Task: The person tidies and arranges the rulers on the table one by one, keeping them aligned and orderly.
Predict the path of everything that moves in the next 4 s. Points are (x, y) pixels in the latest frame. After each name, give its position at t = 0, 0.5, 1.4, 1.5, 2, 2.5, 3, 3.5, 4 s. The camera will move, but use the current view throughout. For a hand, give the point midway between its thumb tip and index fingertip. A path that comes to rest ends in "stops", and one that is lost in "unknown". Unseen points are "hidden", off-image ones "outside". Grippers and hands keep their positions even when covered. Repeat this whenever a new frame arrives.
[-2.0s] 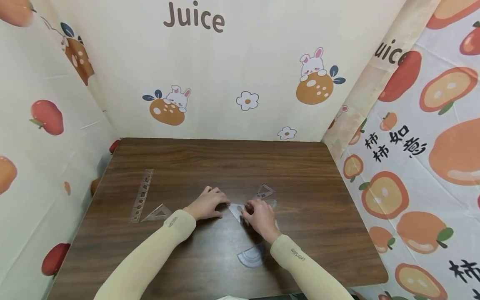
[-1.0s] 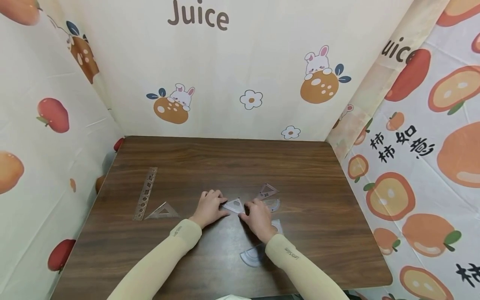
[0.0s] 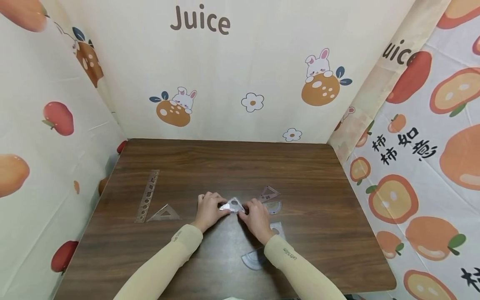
pale pink clear set square: (233, 205) (224, 198) (197, 202) (197, 203) (197, 208) (196, 211) stops
left hand: (229, 208) (219, 201) (197, 205) (197, 206) (196, 211) (196, 215) stops
right hand: (241, 211) (232, 203) (210, 206) (210, 207) (209, 213) (209, 216) stops

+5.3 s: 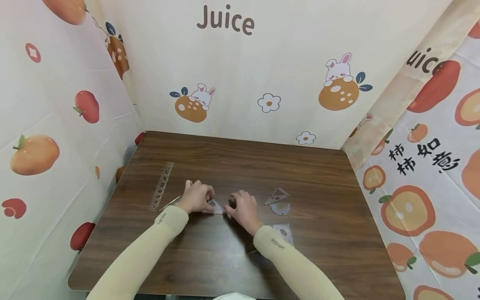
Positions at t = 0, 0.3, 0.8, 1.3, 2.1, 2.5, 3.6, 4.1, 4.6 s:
left hand: (213, 206) (218, 203) (227, 202) (237, 202) (251, 205) (262, 215) (276, 227) (280, 229) (282, 230)
right hand: (228, 203) (232, 200) (242, 198) (252, 196) (271, 197) (278, 203) (295, 227) (294, 235) (291, 236)

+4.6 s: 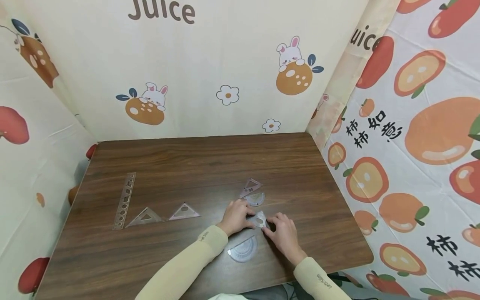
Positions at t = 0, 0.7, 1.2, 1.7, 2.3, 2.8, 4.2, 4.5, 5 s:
pale blue clear set square: (259, 220) (257, 216) (248, 204) (230, 197) (218, 197) (217, 201) (216, 206) stops
left hand: (256, 223) (254, 218) (245, 207) (228, 200) (216, 200) (214, 205) (213, 211) (213, 211) (216, 206)
right hand: (265, 226) (263, 221) (256, 209) (238, 201) (227, 200) (225, 204) (223, 209) (223, 209) (227, 202)

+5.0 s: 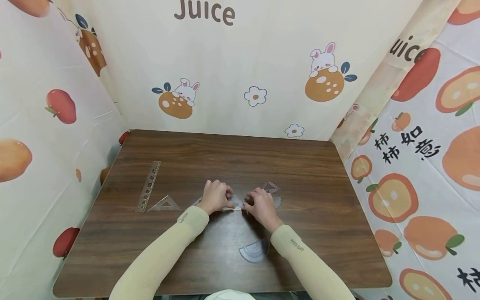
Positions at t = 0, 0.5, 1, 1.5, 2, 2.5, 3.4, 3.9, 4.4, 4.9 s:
small clear protractor: (277, 202) (277, 202) (277, 202) (277, 202) (272, 199) (272, 201) (279, 213) (282, 222) (284, 230) (283, 231)
left hand: (234, 203) (238, 198) (250, 196) (256, 195) (258, 200) (260, 202) (259, 199) (262, 196) stops
right hand: (245, 201) (252, 197) (266, 195) (272, 195) (272, 199) (270, 203) (277, 216) (281, 225) (282, 233) (282, 233)

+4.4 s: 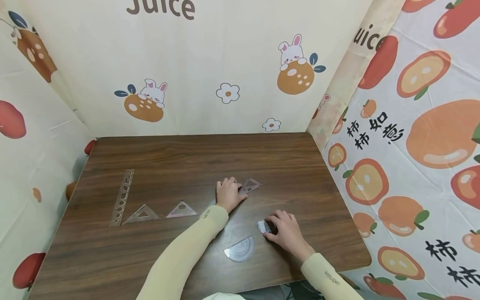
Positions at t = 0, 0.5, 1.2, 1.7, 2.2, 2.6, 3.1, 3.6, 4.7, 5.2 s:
purple clear set square: (250, 186) (250, 186) (253, 190) (253, 193) (253, 195) (254, 195) (254, 193) (257, 196) stops
left hand: (245, 192) (246, 192) (247, 197) (247, 200) (248, 202) (248, 202) (247, 200) (250, 202) stops
right hand: (265, 229) (265, 229) (265, 197) (260, 195) (258, 196) (259, 197) (259, 195) (262, 198) stops

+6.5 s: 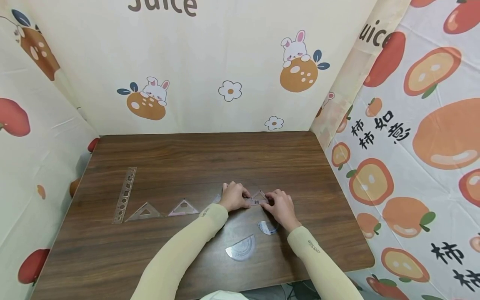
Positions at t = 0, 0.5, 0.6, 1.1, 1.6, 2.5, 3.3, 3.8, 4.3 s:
left hand: (251, 203) (253, 201) (254, 201) (261, 206) (264, 214) (270, 226) (270, 209) (269, 208) (264, 214)
right hand: (264, 201) (267, 200) (269, 200) (279, 210) (283, 221) (279, 213) (279, 221) (276, 227) (283, 220)

